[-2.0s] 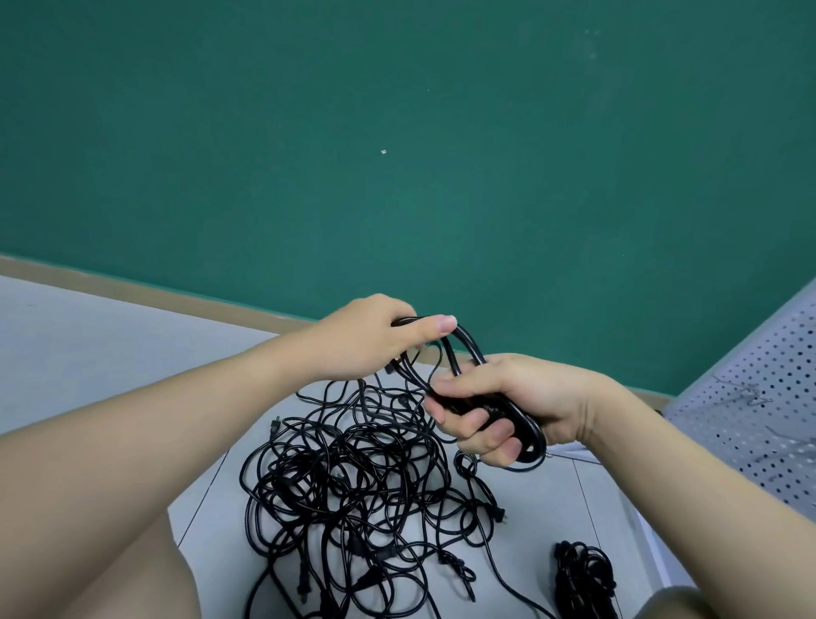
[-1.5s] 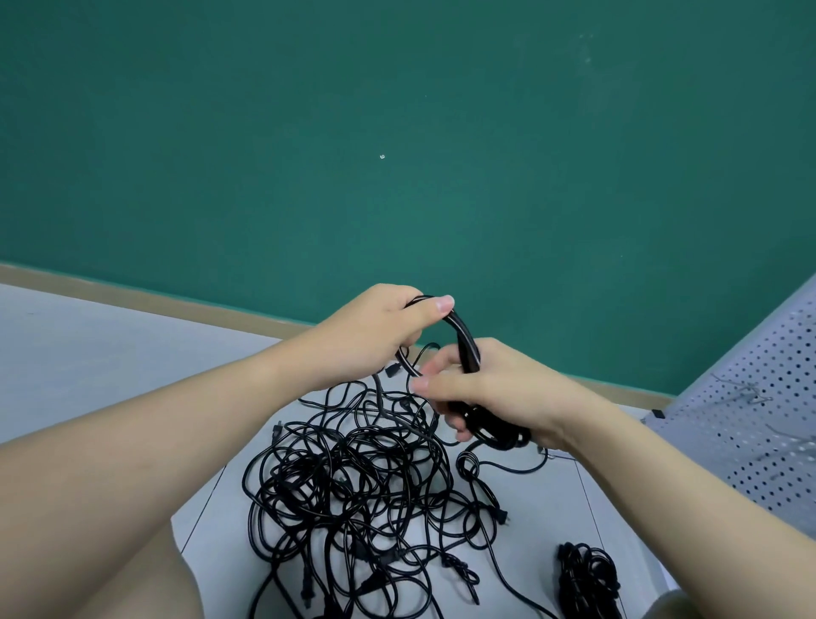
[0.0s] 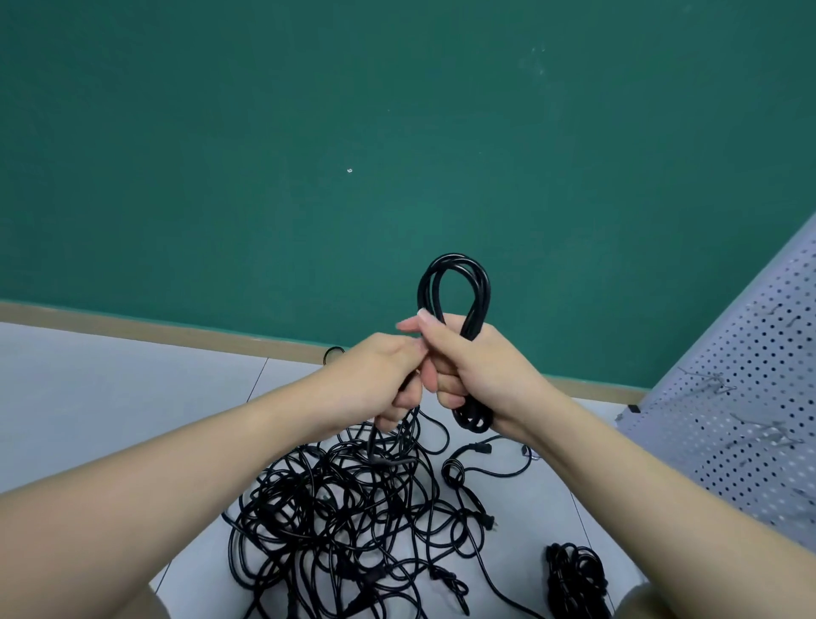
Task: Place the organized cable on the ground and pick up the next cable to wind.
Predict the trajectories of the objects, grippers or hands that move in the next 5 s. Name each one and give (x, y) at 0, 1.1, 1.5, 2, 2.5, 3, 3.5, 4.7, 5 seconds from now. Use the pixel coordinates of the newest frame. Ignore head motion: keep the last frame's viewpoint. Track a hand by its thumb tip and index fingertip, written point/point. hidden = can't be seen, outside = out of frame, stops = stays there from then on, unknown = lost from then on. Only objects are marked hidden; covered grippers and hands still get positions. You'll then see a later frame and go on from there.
long black power cable: (469, 332) (556, 282) (476, 309) (416, 346) (469, 336) (448, 330) (461, 321) (518, 314) (534, 303)
left hand: (423, 335)/(428, 382) (372, 309)/(318, 325) (401, 312)/(380, 336) (408, 311)/(358, 327) (382, 325)/(353, 367) (392, 284)/(365, 335) (394, 307)/(390, 384) (410, 377)/(369, 407) (391, 329)/(348, 349)
right hand: (419, 316)/(401, 340) (544, 251)/(538, 271) (461, 247)/(448, 293) (381, 372)/(362, 363) (445, 330)/(428, 326) (405, 329)/(396, 337) (414, 312)/(398, 312) (496, 275)/(497, 294) (513, 261)/(513, 286)

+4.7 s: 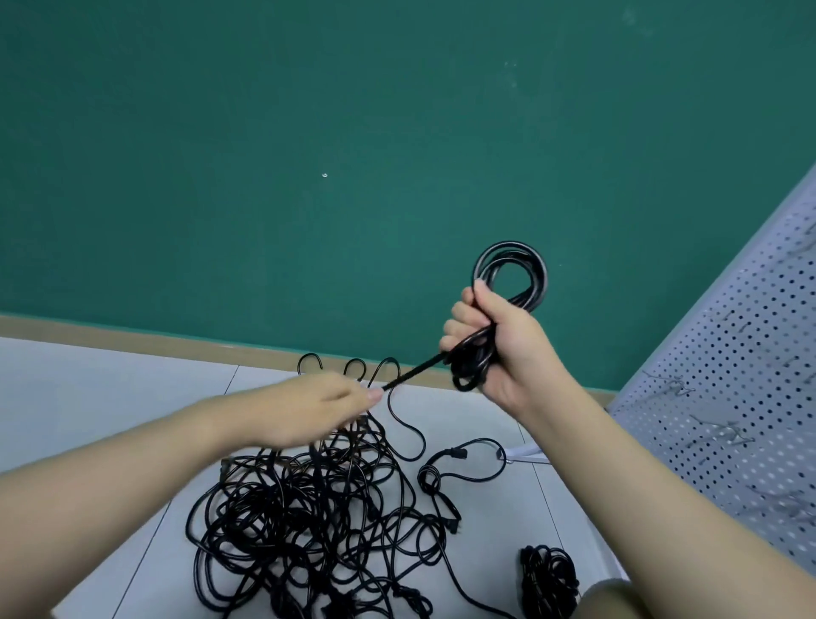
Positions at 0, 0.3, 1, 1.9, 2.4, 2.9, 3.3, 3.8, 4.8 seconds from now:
long black power cable: (491, 322) (506, 311) (431, 357) (427, 385) (441, 354) (449, 342) (445, 333) (461, 329) (535, 302)
left hand: (384, 385)/(342, 417) (364, 337)/(320, 358) (433, 348)/(362, 343) (385, 319)/(351, 352) (373, 321)/(367, 376) (386, 321)/(364, 357) (400, 320)/(398, 384) (386, 371)/(355, 415) (377, 350)/(332, 383)
right hand: (470, 283)/(470, 302) (486, 269)/(486, 294) (379, 390)/(354, 370) (396, 415)/(371, 402) (418, 396)/(383, 359) (417, 385)/(383, 345) (392, 333)/(393, 349) (420, 316)/(426, 318) (506, 272)/(518, 287)

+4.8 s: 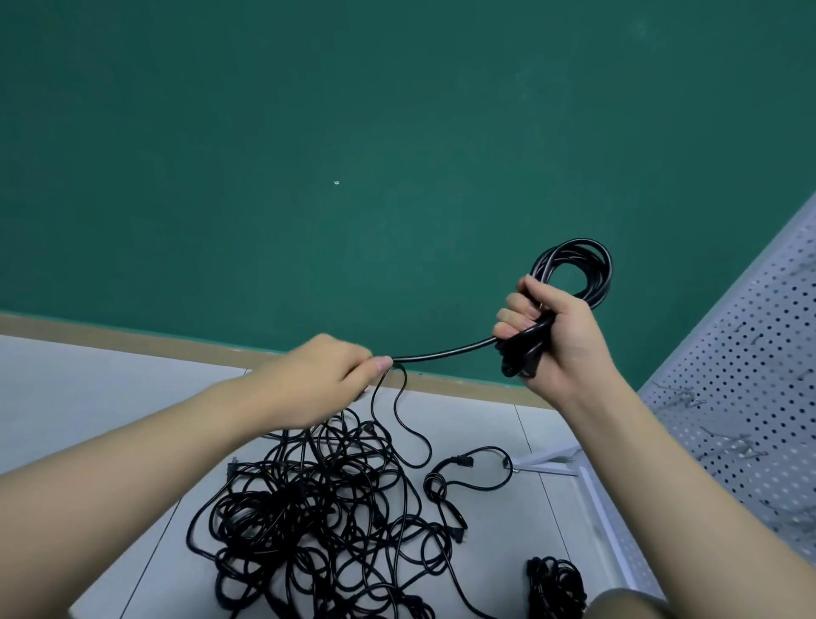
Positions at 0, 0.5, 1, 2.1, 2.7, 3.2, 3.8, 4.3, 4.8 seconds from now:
long black power cable: (548, 311) (467, 348) (490, 349) (498, 348) (462, 344) (467, 342) (483, 330) (542, 314) (442, 347)
left hand: (390, 357)/(345, 389) (436, 319)/(432, 333) (415, 353)/(394, 418) (390, 348)/(376, 410) (406, 320)/(384, 373) (405, 369)/(391, 428) (402, 386)/(343, 396) (349, 384)/(332, 413) (404, 306)/(395, 323)
right hand: (518, 281)/(531, 297) (438, 304)/(427, 339) (470, 371)/(430, 330) (477, 362)/(440, 323) (422, 367)/(384, 330) (430, 344)/(430, 330) (463, 322)/(458, 311) (525, 313)/(525, 299) (431, 288)/(402, 346)

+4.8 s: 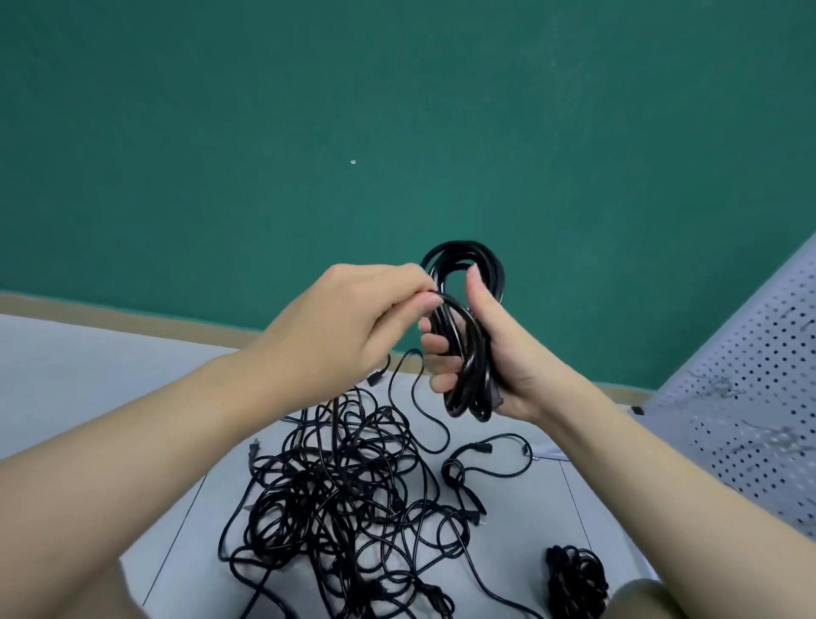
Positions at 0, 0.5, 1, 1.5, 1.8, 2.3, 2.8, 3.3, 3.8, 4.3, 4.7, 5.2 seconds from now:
long black power cable: (469, 332) (472, 361) (512, 336) (480, 346) (481, 343) (478, 337) (526, 322) (577, 302) (544, 318) (468, 371) (483, 366) (521, 340)
left hand: (429, 287)/(419, 306) (450, 308)/(390, 315) (402, 342)/(372, 385) (426, 316)/(439, 390) (439, 317)/(422, 368) (432, 331)/(423, 403) (427, 333)/(381, 370) (432, 372)/(376, 406) (420, 307)/(394, 329) (452, 364)/(395, 355) (442, 324)/(414, 308) (394, 355)/(368, 391)
right hand: (458, 268)/(425, 330) (444, 363)/(413, 362) (491, 329)/(464, 327) (444, 357)/(426, 326) (436, 346)/(424, 331) (436, 338)/(431, 323) (487, 308)/(486, 290) (543, 289)/(537, 271) (511, 283)/(494, 295) (434, 385)/(389, 355) (462, 378)/(420, 347) (506, 343)/(438, 293)

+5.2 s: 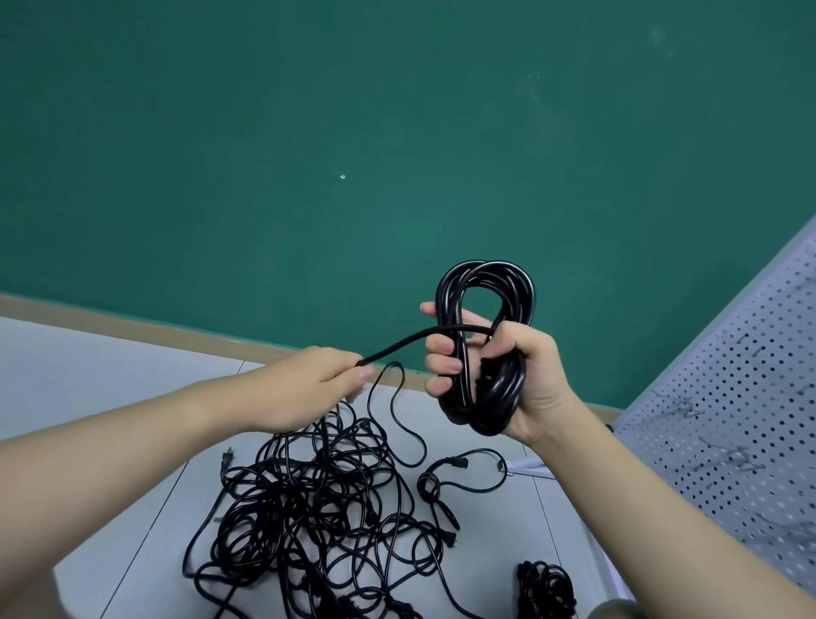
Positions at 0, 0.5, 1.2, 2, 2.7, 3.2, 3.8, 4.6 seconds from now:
long black power cable: (495, 355) (456, 370) (513, 326) (480, 334) (519, 321) (441, 359) (446, 371) (503, 350)
left hand: (374, 366)/(346, 400) (398, 307)/(382, 353) (405, 331)/(375, 385) (440, 341)/(415, 398) (409, 341)/(339, 361) (426, 300)/(409, 349) (418, 333)/(417, 347) (396, 311)/(361, 343)
right hand: (479, 356)/(418, 308) (428, 382)/(394, 347) (481, 325)/(461, 278) (445, 332)/(421, 291) (491, 298)/(494, 298) (416, 355)/(383, 338) (419, 384)/(384, 349) (482, 318)/(453, 321)

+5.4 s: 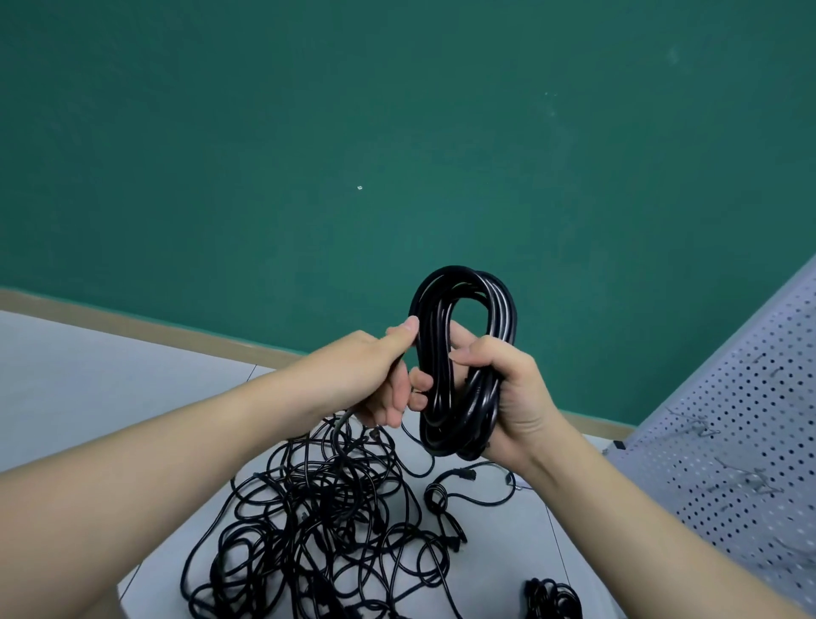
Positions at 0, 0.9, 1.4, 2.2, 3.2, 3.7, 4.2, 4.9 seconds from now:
long black power cable: (467, 368) (564, 342) (577, 337) (558, 325) (511, 344) (500, 356) (499, 347) (588, 339)
left hand: (416, 312)/(406, 403) (421, 353)/(359, 375) (445, 302)/(403, 337) (376, 274)/(374, 303) (413, 360)/(410, 402) (438, 317)/(409, 361) (455, 339)/(436, 433) (423, 372)/(367, 403)
right hand: (444, 366)/(394, 333) (543, 323)/(540, 326) (582, 292)/(530, 285) (546, 279)/(528, 293) (507, 322)/(463, 303) (483, 326)/(441, 333) (491, 295)/(459, 321) (585, 287)/(555, 307)

